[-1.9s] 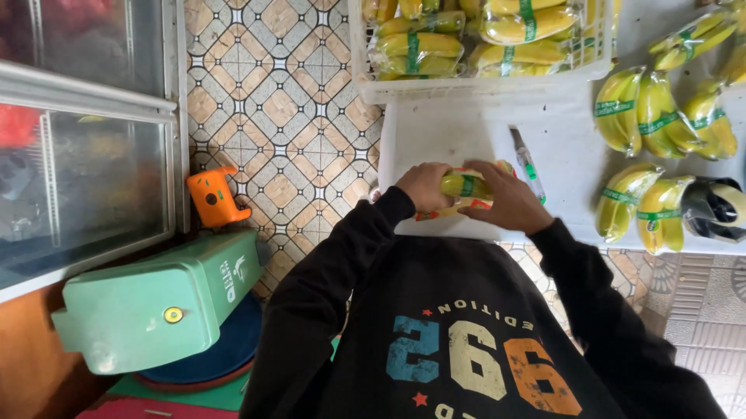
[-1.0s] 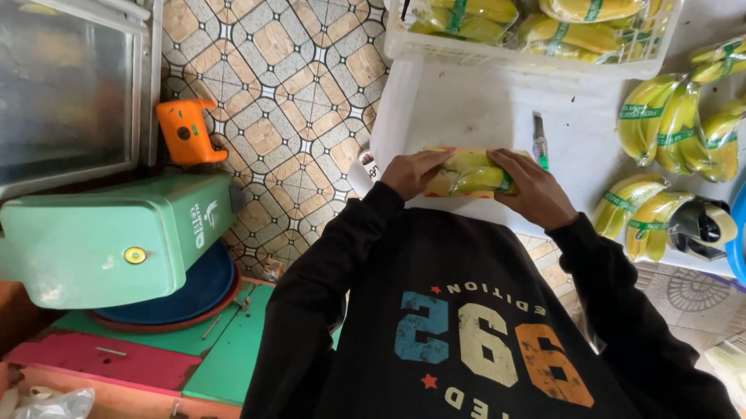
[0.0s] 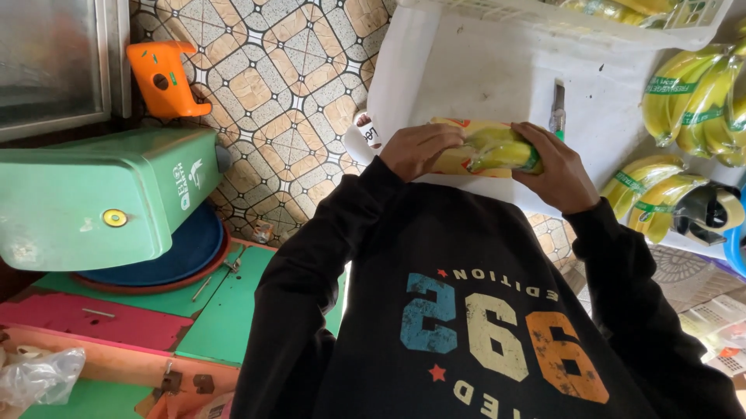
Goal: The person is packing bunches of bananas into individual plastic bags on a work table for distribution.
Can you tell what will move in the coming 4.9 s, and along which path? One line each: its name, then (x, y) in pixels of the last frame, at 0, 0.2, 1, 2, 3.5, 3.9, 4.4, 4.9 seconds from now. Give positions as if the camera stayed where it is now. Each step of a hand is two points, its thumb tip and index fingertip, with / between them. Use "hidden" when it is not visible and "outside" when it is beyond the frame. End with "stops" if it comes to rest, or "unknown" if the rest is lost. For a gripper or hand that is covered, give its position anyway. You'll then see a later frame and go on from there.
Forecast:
banana bunch with green tape: (504, 151) (508, 152) (513, 150) (514, 144) (508, 147) (518, 136) (543, 142) (538, 140)
roll of plastic cling wrap: (472, 147) (475, 147) (479, 149) (478, 145) (478, 145) (490, 138) stops
green and clear utility knife: (557, 114) (557, 114) (557, 114) (557, 114) (557, 114) (557, 114) (557, 114) (581, 139)
left hand: (452, 146)/(463, 142) (448, 159)/(460, 150) (469, 139)/(473, 120) (452, 157)/(459, 152) (460, 158)/(479, 138) (508, 171)/(513, 126) (517, 171)/(525, 111) (517, 173)/(521, 112)
right hand: (509, 172)/(515, 126) (509, 169)/(517, 126) (519, 170)/(519, 126) (521, 164)/(522, 120) (512, 164)/(518, 120) (514, 160)/(539, 99) (598, 134)/(621, 120) (576, 155)/(596, 134)

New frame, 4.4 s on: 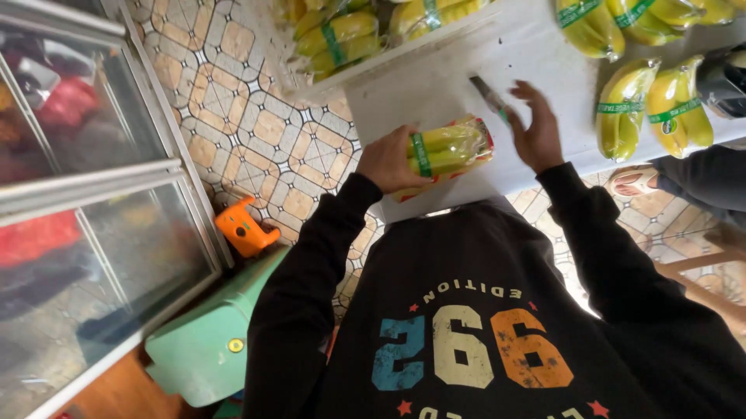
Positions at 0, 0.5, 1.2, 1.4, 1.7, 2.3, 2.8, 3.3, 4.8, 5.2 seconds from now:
banana bunch with green tape: (445, 149) (438, 150) (422, 121) (411, 115) (413, 108) (400, 85) (398, 71) (368, 61) (337, 106) (344, 109)
green and clear utility knife: (494, 101) (518, 111) (492, 108) (577, 57) (476, 139) (407, 239) (405, 258) (506, 98) stops
left hand: (437, 184)/(417, 135) (437, 185)/(409, 140) (429, 159)/(397, 122) (416, 151)/(389, 123) (422, 148)/(390, 117) (418, 127)/(379, 103) (421, 114)/(377, 90) (386, 96)/(371, 70) (327, 126)/(361, 93) (332, 130)/(372, 105)
right hand: (505, 108)/(514, 86) (521, 127)/(522, 101) (468, 122)/(469, 121) (582, 59)/(580, 46) (468, 128)/(467, 121) (391, 214)/(382, 203) (386, 253)/(373, 241) (515, 103)/(509, 86) (416, 161)/(405, 138) (425, 169)/(415, 154)

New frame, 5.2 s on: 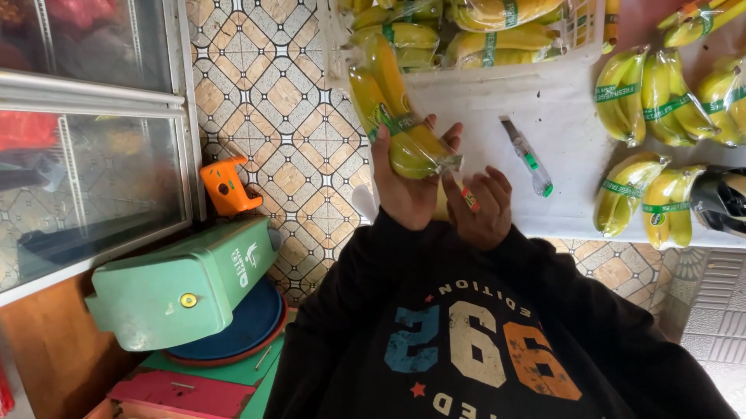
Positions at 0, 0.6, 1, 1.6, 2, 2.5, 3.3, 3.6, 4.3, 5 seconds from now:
banana bunch with green tape: (394, 113) (411, 155) (433, 203) (460, 230) (452, 232) (451, 226) (482, 252) (480, 252) (491, 281) (467, 237)
left hand: (379, 129)/(419, 117) (371, 191)/(444, 157) (396, 242)/(475, 197) (413, 269)/(436, 191) (415, 261)/(427, 187) (422, 262)/(408, 178) (436, 279)/(437, 205) (439, 289)/(445, 201) (443, 310)/(478, 229) (434, 274)/(447, 206)
right hand: (449, 192)/(444, 175) (534, 190)/(518, 163) (503, 182)/(478, 156) (567, 181)/(530, 160) (493, 274)/(511, 232) (560, 255)/(556, 257) (603, 234)/(588, 238) (562, 219)/(545, 222) (569, 257)/(549, 224) (549, 202)/(541, 203)

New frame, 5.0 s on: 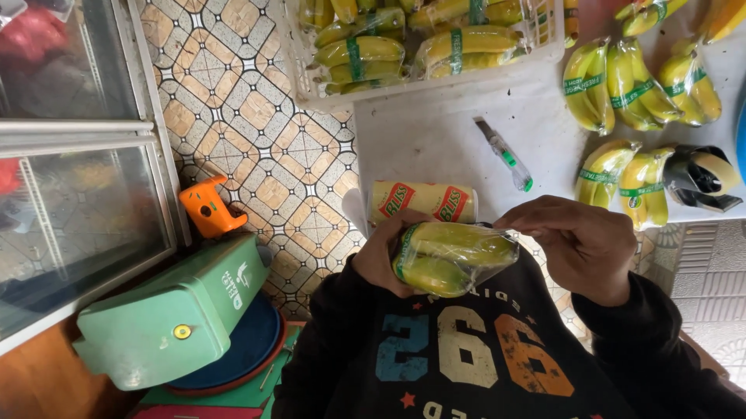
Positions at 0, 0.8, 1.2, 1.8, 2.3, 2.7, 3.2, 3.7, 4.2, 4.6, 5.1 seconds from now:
banana bunch with green tape: (452, 257) (430, 279) (419, 277) (414, 275) (406, 275) (415, 281) (406, 283) (406, 273) (397, 269) stops
left hand: (425, 293)/(430, 224) (400, 309)/(415, 240) (394, 310)/(403, 242) (385, 308)/(396, 242) (379, 308)/(391, 243) (380, 314)/(395, 252) (380, 316)/(393, 254) (386, 306)/(394, 249) (379, 300)/(387, 239) (381, 297)/(387, 235) (385, 290)/(390, 232)
right hand: (527, 220)/(519, 222) (485, 262)/(468, 254) (480, 267)/(460, 257) (503, 253)/(443, 243) (459, 265)/(451, 257) (473, 270)/(449, 245) (467, 274)/(449, 261) (467, 269)/(461, 264) (454, 262)/(445, 262) (449, 261)/(437, 263) (453, 280)/(438, 262)

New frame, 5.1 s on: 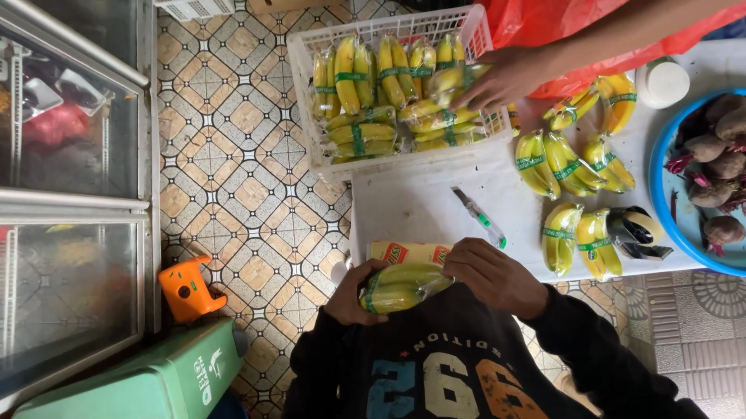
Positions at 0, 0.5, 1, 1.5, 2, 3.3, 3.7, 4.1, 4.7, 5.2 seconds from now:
banana bunch with green tape: (404, 287) (408, 273) (416, 257) (434, 272) (452, 246) (453, 281) (436, 269) (432, 232) (440, 227) (451, 221)
left hand: (389, 322)/(391, 268) (385, 308)/(393, 257) (396, 298)/(404, 244) (406, 313)/(435, 266) (438, 264)/(433, 219) (428, 257)/(441, 235) (408, 219)/(420, 199) (421, 292)/(419, 287) (444, 270)/(444, 269) (478, 281)/(470, 260)
right hand: (456, 276)/(441, 268) (460, 266)/(448, 257) (465, 256)/(457, 248) (461, 314)/(498, 213) (434, 265)/(450, 224) (433, 284)/(431, 256) (418, 239)/(400, 245) (421, 199)/(412, 234) (452, 200)/(429, 219) (463, 199)/(434, 213)

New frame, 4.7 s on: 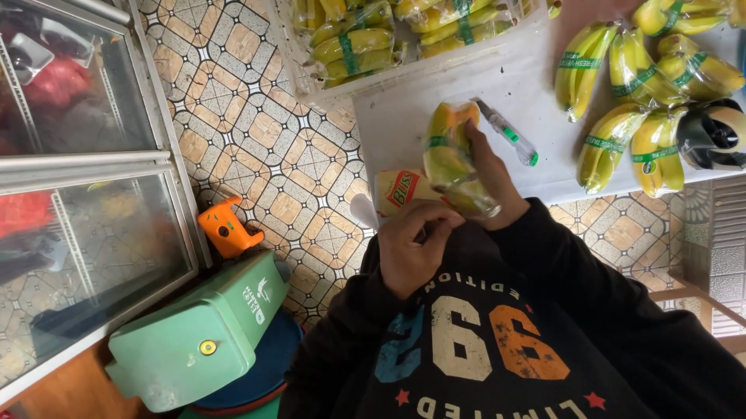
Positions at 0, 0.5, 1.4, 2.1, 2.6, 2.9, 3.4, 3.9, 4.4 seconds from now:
banana bunch with green tape: (456, 158) (470, 150) (473, 149) (439, 158) (387, 166) (453, 177) (513, 101) (429, 6) (450, 20)
roll of plastic cling wrap: (417, 190) (417, 190) (417, 190) (417, 190) (417, 190) (417, 190) (423, 210) (448, 228) (460, 198)
left hand: (457, 214)/(456, 214) (496, 229)/(486, 205) (483, 204)/(475, 208) (378, 177)/(384, 151) (408, 182)/(389, 161) (430, 200)/(436, 166) (429, 223)/(432, 172) (433, 218)/(433, 180) (429, 220)/(423, 175)
right hand: (470, 123)/(443, 150) (484, 119)/(450, 140) (494, 121)/(457, 138) (469, 127)/(433, 137) (389, 181)/(396, 135) (450, 176)/(447, 152) (479, 137)/(516, 78) (469, 19)/outside (510, 164)/(523, 148)

